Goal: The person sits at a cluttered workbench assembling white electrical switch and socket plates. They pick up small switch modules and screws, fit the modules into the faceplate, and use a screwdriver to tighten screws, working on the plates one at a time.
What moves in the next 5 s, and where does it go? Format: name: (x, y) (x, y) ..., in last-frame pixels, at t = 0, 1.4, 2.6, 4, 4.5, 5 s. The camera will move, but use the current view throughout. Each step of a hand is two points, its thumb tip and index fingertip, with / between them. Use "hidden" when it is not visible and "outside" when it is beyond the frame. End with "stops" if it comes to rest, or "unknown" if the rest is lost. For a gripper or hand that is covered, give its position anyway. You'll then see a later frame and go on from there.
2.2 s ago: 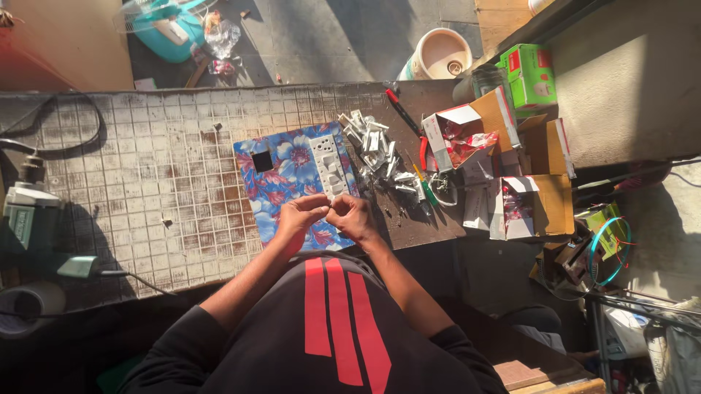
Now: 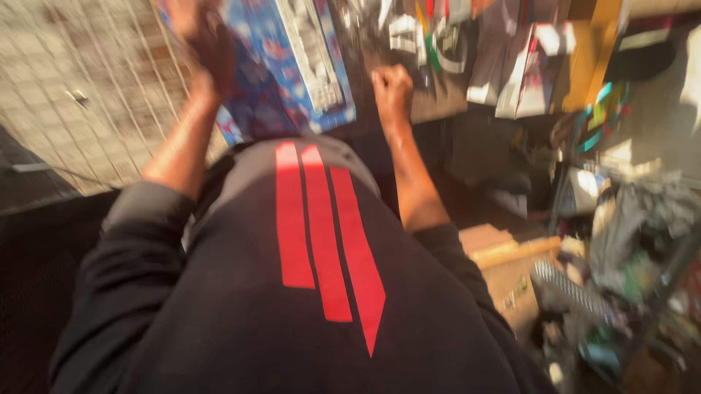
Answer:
right hand: (370, 64)/(373, 61) (290, 87)/(291, 87) (350, 59)/(351, 60) (405, 65)/(397, 58) (620, 310)/(624, 300) (489, 192)/(482, 180)

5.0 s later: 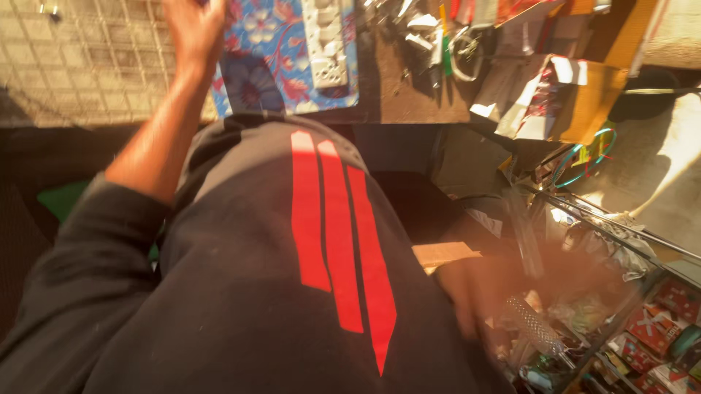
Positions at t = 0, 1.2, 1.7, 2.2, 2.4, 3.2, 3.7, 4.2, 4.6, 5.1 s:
green-handled screwdriver with yellow shaft: (445, 45) (445, 45) (445, 45) (421, 108) (391, 86) (470, 66) (407, 83) (395, 83) (404, 77) (376, 75)
small clear plastic screw packet: hidden (367, 52) (370, 59) (375, 25) (381, 30) (378, 71) (388, 66) hidden hidden hidden
right hand: (481, 208)/(477, 193) (407, 64)/(407, 59) (449, 45)/(457, 31) (431, 90)/(420, 73) (397, 85)/(391, 64) (466, 60)/(463, 49) (389, 69)/(394, 73) (386, 68)/(386, 66) (394, 61)/(399, 54) (370, 72)/(378, 75)

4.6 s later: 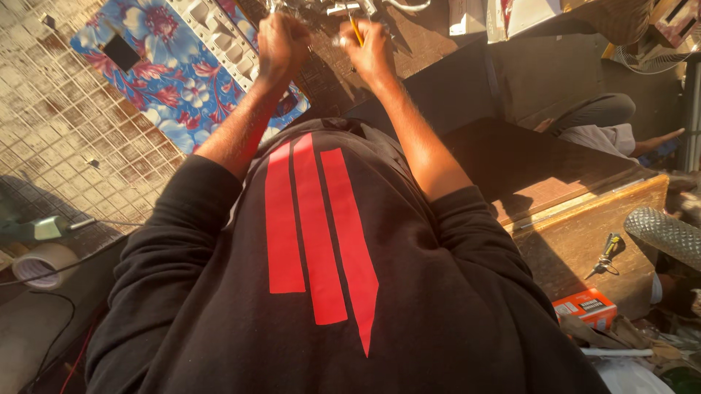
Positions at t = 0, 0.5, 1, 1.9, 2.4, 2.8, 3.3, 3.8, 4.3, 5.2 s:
green-handled screwdriver with yellow shaft: (359, 38) (334, 54) (352, 55) (349, 36) (340, 43) (342, 67) (324, 55) (324, 51) (312, 48) (387, 26)
left hand: (310, 31)/(307, 28) outside (322, 50)/(320, 40) (252, 8)/outside (315, 60)/(313, 47) (281, 100)/(280, 89) (304, 90)/(285, 70) (303, 89)/(287, 74) (301, 91)/(288, 77) (264, 99)/(265, 85)
right hand: (334, 31)/(335, 21) (323, 56)/(332, 53) (327, 56)/(327, 52) (313, 54)/(321, 54) (318, 58)/(324, 54) (322, 80)/(328, 78) (308, 69)/(316, 68) (307, 70)/(312, 61) (305, 72)/(313, 64) (371, 27)/(376, 23)

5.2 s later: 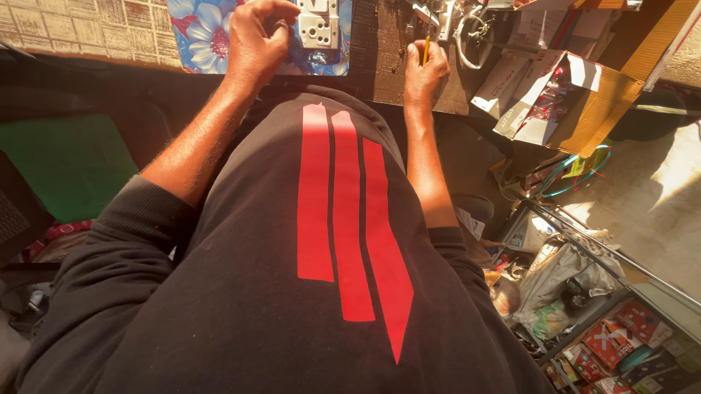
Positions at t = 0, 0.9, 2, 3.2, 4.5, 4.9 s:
green-handled screwdriver with yellow shaft: (426, 55) (409, 34) (343, 54) (326, 31) (307, 25) (297, 22)
left hand: (282, 24)/(295, 12) (283, 21)/(288, 7) (333, 30)/(339, 29) (344, 4)/outside (276, 0)/outside (271, 16)/(255, 8)
right hand: (412, 43)/(417, 43) (390, 19)/(393, 17) (328, 53)/(333, 46) (309, 39)/(321, 40) (284, 19)/(293, 25) (283, 15)/(291, 22)

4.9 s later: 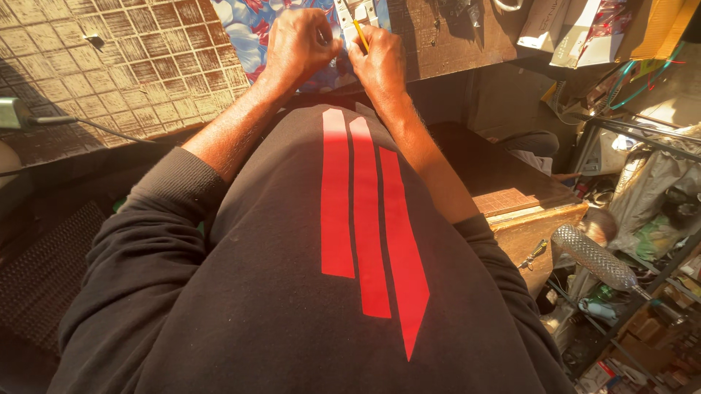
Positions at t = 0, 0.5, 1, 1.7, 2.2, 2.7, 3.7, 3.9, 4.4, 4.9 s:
green-handled screwdriver with yellow shaft: (363, 39) (349, 36) (403, 56) (395, 70) (380, 62) (368, 55) (377, 48) (385, 42) (387, 42) (422, 34)
left hand: (340, 44)/(326, 42) (348, 46)/(328, 48) (352, 55)/(334, 41) (356, 50)/(351, 35) (354, 48)/(344, 32) unknown
right hand: (349, 38)/(357, 42) (349, 38)/(354, 31) (391, 52)/(393, 28) (396, 82)/(400, 60) (383, 74)/(383, 57) (366, 65)/(373, 52) (379, 62)/(390, 51) (382, 47)/(405, 49) (391, 40)/(418, 42) (411, 43)/(426, 32)

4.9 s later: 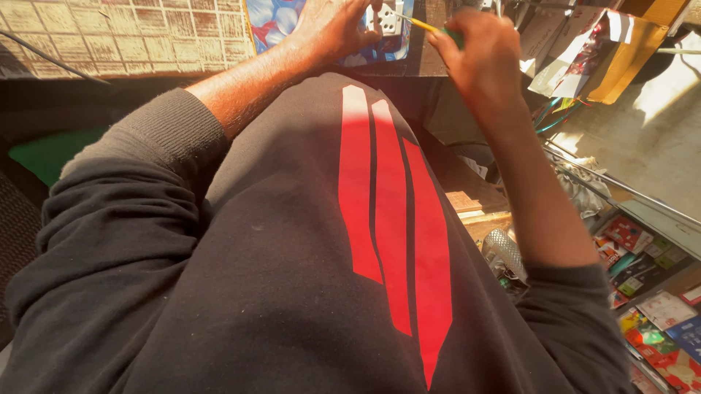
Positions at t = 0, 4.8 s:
left hand: (377, 33)/(373, 8) outside

